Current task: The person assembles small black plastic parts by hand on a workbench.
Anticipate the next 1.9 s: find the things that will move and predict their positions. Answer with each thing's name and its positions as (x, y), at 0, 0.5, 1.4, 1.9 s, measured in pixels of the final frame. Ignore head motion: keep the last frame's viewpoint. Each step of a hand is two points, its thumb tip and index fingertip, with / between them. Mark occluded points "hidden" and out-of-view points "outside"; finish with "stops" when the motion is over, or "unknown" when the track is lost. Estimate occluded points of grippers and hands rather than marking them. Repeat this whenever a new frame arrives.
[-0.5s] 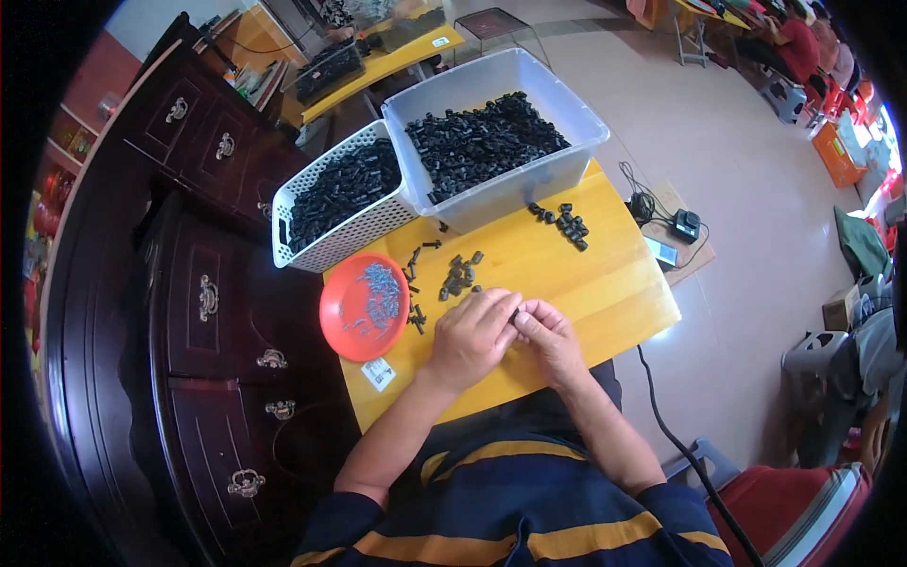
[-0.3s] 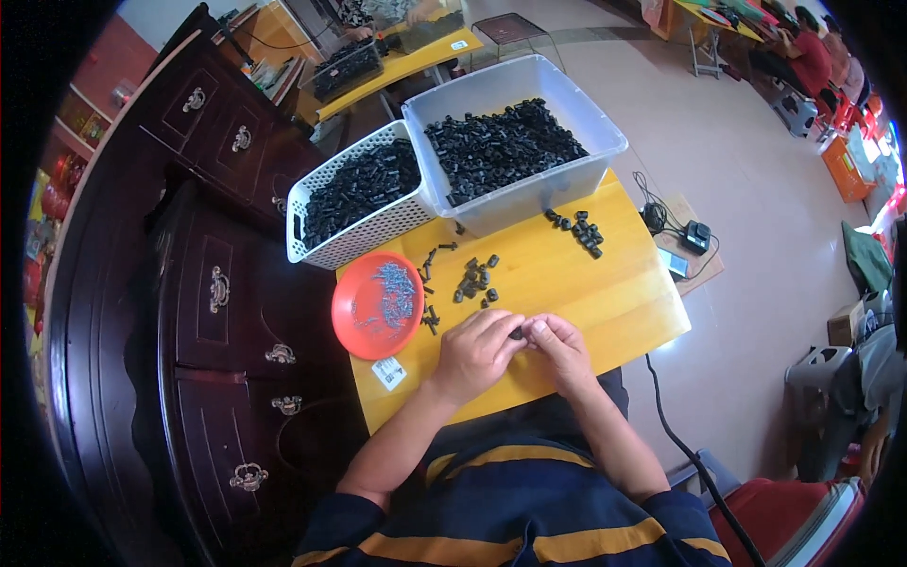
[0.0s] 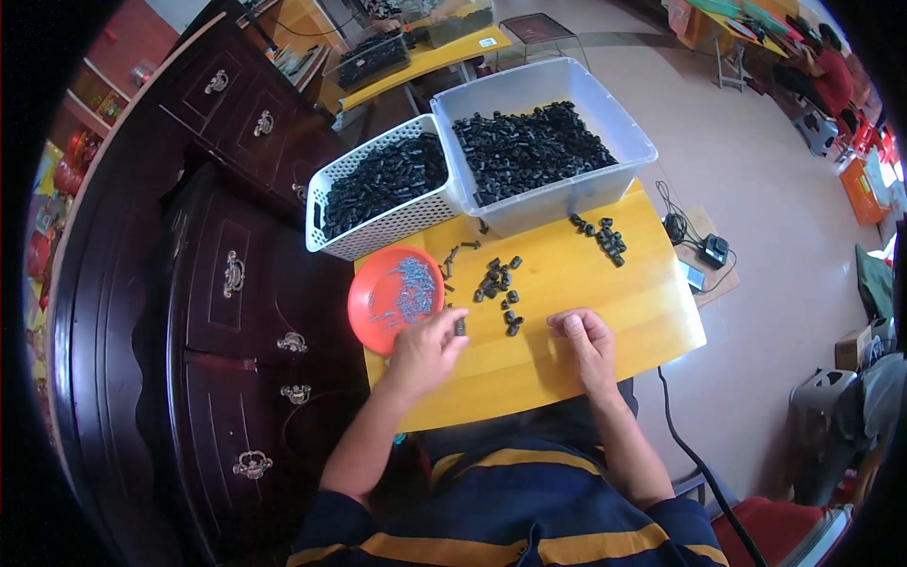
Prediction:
left hand: (463, 342)/(464, 318) (357, 226)/(356, 201) (394, 328)/(385, 300) (387, 320)/(387, 308)

